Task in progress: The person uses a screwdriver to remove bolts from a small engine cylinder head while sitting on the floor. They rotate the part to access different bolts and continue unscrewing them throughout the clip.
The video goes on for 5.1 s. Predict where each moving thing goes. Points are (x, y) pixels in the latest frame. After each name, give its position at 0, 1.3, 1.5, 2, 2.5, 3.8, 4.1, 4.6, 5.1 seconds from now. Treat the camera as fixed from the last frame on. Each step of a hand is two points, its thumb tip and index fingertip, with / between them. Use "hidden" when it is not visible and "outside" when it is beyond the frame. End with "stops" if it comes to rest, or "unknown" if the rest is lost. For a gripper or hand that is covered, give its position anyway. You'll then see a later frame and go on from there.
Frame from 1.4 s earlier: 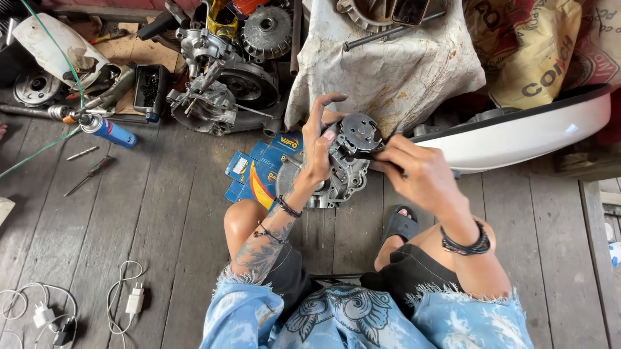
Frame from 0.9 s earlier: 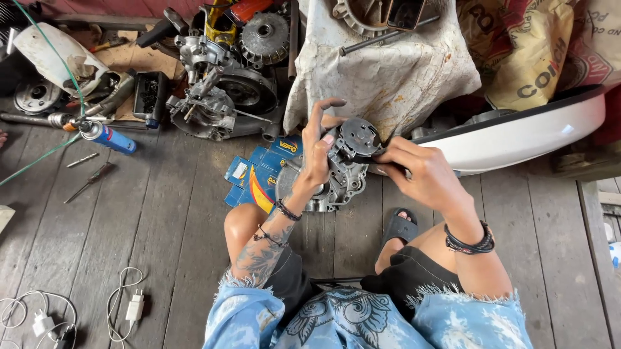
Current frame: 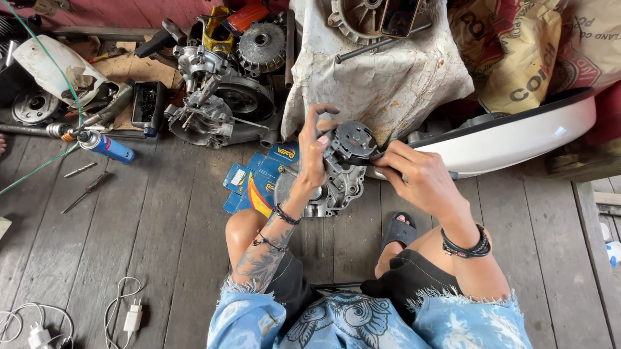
long black hand tool: (398, 170) (388, 175) (389, 176) (391, 174) (386, 177) (388, 173) (388, 172) (388, 172) (382, 174)
left hand: (331, 139)/(339, 105) (322, 138)/(333, 110) (325, 138)/(335, 112) (333, 137)/(341, 114) (330, 139)/(339, 114) (327, 142)/(333, 120) stops
right hand: (380, 166)/(383, 170) (368, 171)/(366, 169) (364, 164)/(363, 166) (368, 166)/(369, 172) (364, 171)/(365, 173) (366, 167)/(369, 173) (367, 165)/(370, 171) (367, 165)/(371, 171) (363, 169)/(364, 173)

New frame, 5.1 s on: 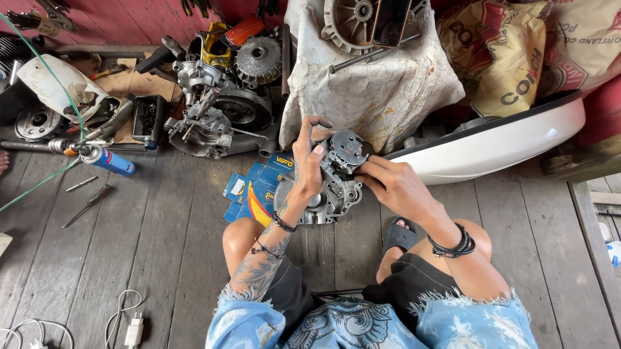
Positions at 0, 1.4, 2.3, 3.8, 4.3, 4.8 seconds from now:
small metal cylinder head: (343, 154) (338, 155) (312, 139) (335, 150) (317, 144) (329, 150)
long black hand tool: (378, 178) (373, 182) (370, 159) (392, 174) (407, 135) (374, 150)
left hand: (323, 150)/(328, 127) (325, 159)/(326, 126) (274, 121)/(312, 119) (319, 126)/(329, 128) (284, 118)/(317, 121) (302, 127)/(328, 125)
right hand: (359, 175)/(360, 178) (351, 181)/(349, 178) (371, 163)/(368, 149) (370, 166)/(369, 167) (406, 138)/(403, 132) (380, 150)/(374, 147)

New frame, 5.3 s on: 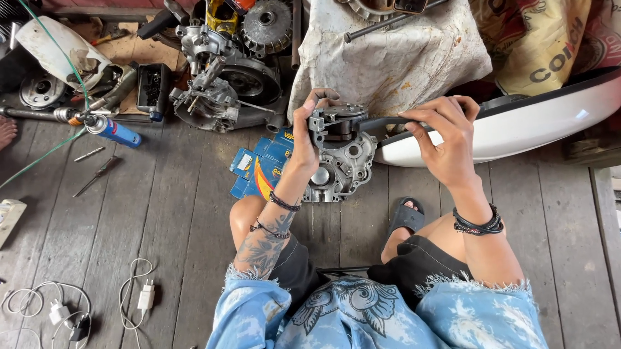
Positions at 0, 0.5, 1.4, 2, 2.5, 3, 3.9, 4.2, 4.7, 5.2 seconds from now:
small metal cylinder head: (338, 123) (347, 118) (340, 118) (340, 115) (349, 124) (350, 125) (357, 126) (351, 120) (349, 113) (351, 113)
long black hand tool: (404, 120) (404, 121) (400, 126) (433, 114) (430, 118) (421, 121) (414, 121) (440, 111) (441, 114) (436, 117)
left hand: (310, 103)/(336, 99) (335, 113)/(332, 97) (311, 106)/(314, 94) (302, 98)/(309, 87) (321, 110)/(335, 81) (321, 127)/(334, 79) (336, 124)/(348, 87) (333, 119)/(337, 88) (350, 115)/(324, 87) (358, 120)/(327, 90)
right hand: (405, 122)/(401, 117) (396, 123)/(395, 117) (389, 131)/(387, 124) (422, 119)/(422, 108) (411, 118)/(426, 116) (398, 128)/(416, 125) (388, 125)/(405, 122) (409, 110)/(424, 116) (404, 111)/(422, 110) (395, 118)/(408, 119)

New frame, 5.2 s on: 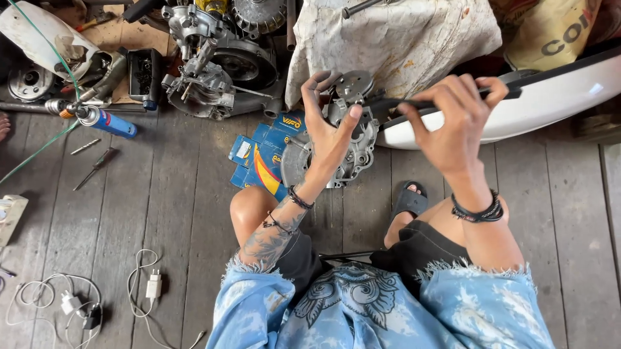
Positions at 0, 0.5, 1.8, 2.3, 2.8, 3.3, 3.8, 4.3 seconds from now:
long black hand tool: (442, 100) (445, 99) (446, 101) (455, 93) (440, 102) (437, 105) (451, 102) (440, 104)
left hand: (359, 106)/(325, 73) (365, 114)/(334, 74) (364, 110)/(334, 66) (364, 109)/(335, 63) (362, 112)/(337, 67) (369, 119)/(342, 70) (367, 119)/(339, 77) (362, 118)/(337, 75)
right hand: (399, 102)/(413, 102) (399, 105)/(416, 102) (400, 100)/(422, 103) (413, 93)/(433, 100) (404, 104)/(418, 103) (399, 110)/(413, 107) (407, 103)/(426, 106) (396, 106)/(416, 111)

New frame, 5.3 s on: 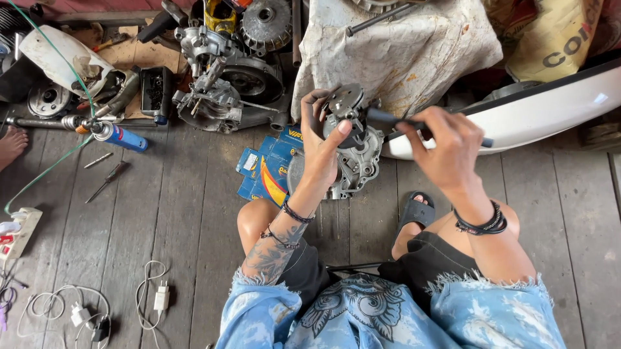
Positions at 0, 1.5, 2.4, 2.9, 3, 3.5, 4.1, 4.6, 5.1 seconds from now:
small metal cylinder head: (345, 112) (340, 113) (359, 121) (359, 123) (359, 120) (346, 119) stops
long black hand tool: (427, 128) (398, 130) (420, 122) (427, 120) (424, 124) (421, 118) (422, 115) (417, 127) (413, 129)
left hand: (351, 124)/(327, 95) (359, 133)/(325, 95) (385, 146)/(352, 98) (386, 146)/(350, 100) (386, 148)/(346, 99) (370, 142)/(335, 98) (365, 143)/(331, 97) (373, 148)/(329, 100) (369, 149)/(330, 98)
right hand: (398, 125)/(411, 122) (386, 128)/(401, 134) (387, 128)/(398, 132) (394, 124)/(407, 127) (386, 131)/(401, 131) (391, 121)/(404, 124) (397, 114)/(411, 119) (387, 127)/(401, 129) (388, 131)/(400, 132)

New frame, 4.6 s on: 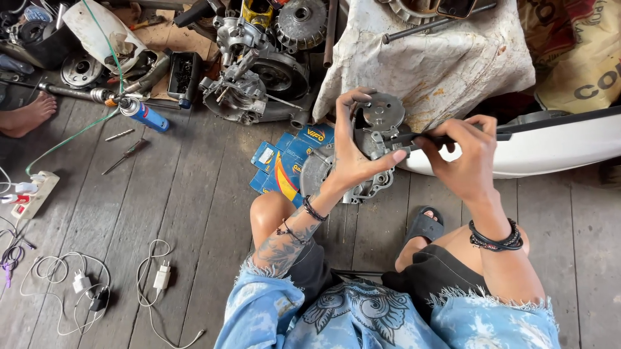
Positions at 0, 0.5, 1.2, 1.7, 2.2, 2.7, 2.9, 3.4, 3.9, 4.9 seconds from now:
small metal cylinder head: (379, 122) (380, 124) (381, 125) (378, 124) (365, 118) (366, 121) (367, 123) (367, 123) (366, 124) (380, 135)
long black hand tool: (447, 140) (442, 141) (444, 142) (442, 142) (454, 125) (455, 122) (435, 136) (454, 128) (444, 136) (425, 161)
left hand: (405, 153)/(367, 102) (401, 154)/(368, 100) (396, 148)/(369, 83) (383, 145)/(366, 87) (359, 128)/(352, 86) (363, 131)/(355, 90) (357, 129)/(355, 94) (361, 124)/(360, 95) (370, 127)/(364, 99) (384, 152)/(389, 103)
right hand: (417, 136)/(430, 140) (417, 141)/(429, 143) (411, 140)/(427, 141) (414, 140)/(426, 143) (434, 127)/(445, 127) (433, 121)/(445, 123) (408, 137)/(424, 138) (430, 119)/(441, 124) (420, 129)/(430, 134) (398, 157)/(412, 160)

